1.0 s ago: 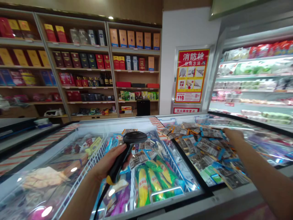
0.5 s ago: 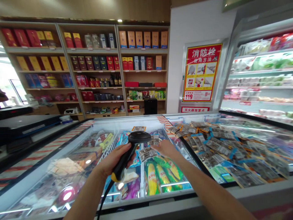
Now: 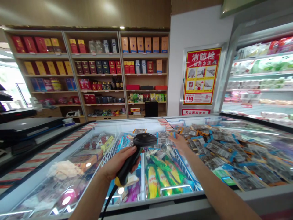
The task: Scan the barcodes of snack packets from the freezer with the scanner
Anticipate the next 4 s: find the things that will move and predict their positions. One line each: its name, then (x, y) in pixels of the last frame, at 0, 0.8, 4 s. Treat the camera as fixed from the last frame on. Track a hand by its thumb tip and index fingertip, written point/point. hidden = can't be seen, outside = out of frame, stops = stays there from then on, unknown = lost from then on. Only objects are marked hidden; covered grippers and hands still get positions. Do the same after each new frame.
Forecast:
black and yellow barcode scanner: (136, 153) (151, 151) (126, 152)
blue and orange snack packet: (165, 139) (179, 137) hidden
left hand: (137, 147)/(140, 155) (152, 149)/(153, 155) (128, 149)/(130, 155)
right hand: (168, 138)/(168, 137) (182, 136)/(182, 136) unknown

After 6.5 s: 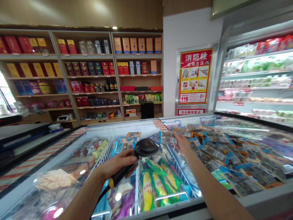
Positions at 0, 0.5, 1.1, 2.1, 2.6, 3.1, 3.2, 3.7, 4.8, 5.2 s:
black and yellow barcode scanner: (136, 157) (138, 158) (138, 157) (134, 152) (110, 159) (92, 169) (95, 169) (125, 164) (127, 151) (115, 151)
blue and orange snack packet: (129, 145) (129, 145) (129, 145) hidden hidden (123, 145) (125, 145) (158, 139) hidden hidden
left hand: (138, 159)/(138, 161) (139, 159)/(140, 161) (140, 157)/(141, 158) (135, 151)/(135, 155) (111, 156)/(112, 164) (92, 167)/(95, 174) (97, 166)/(100, 172) (127, 163)/(128, 167) (130, 149)/(130, 155) (117, 148)/(118, 153)

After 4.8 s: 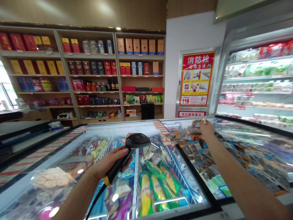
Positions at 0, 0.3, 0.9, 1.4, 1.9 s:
black and yellow barcode scanner: (127, 153) (114, 153) (97, 158) (113, 162) (123, 162)
blue and orange snack packet: hidden hidden (132, 136) (146, 155) (160, 141)
left hand: (130, 151)/(129, 156) (117, 149)/(117, 154) (100, 154)/(100, 163) (116, 158)/(116, 164) (125, 161)/(127, 164)

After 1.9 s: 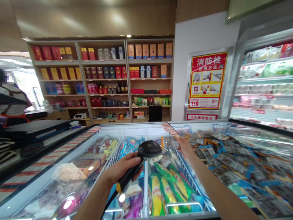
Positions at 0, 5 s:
left hand: (142, 159)/(142, 162) outside
right hand: (176, 138)/(176, 140) outside

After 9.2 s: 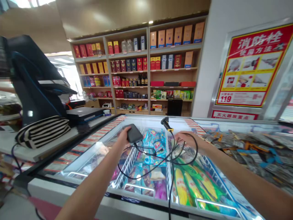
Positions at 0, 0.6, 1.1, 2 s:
dark gray power bank with cable: hidden (130, 127) (133, 130) (147, 126)
right hand: (177, 134)/(175, 138) (222, 149)/(219, 146) unknown

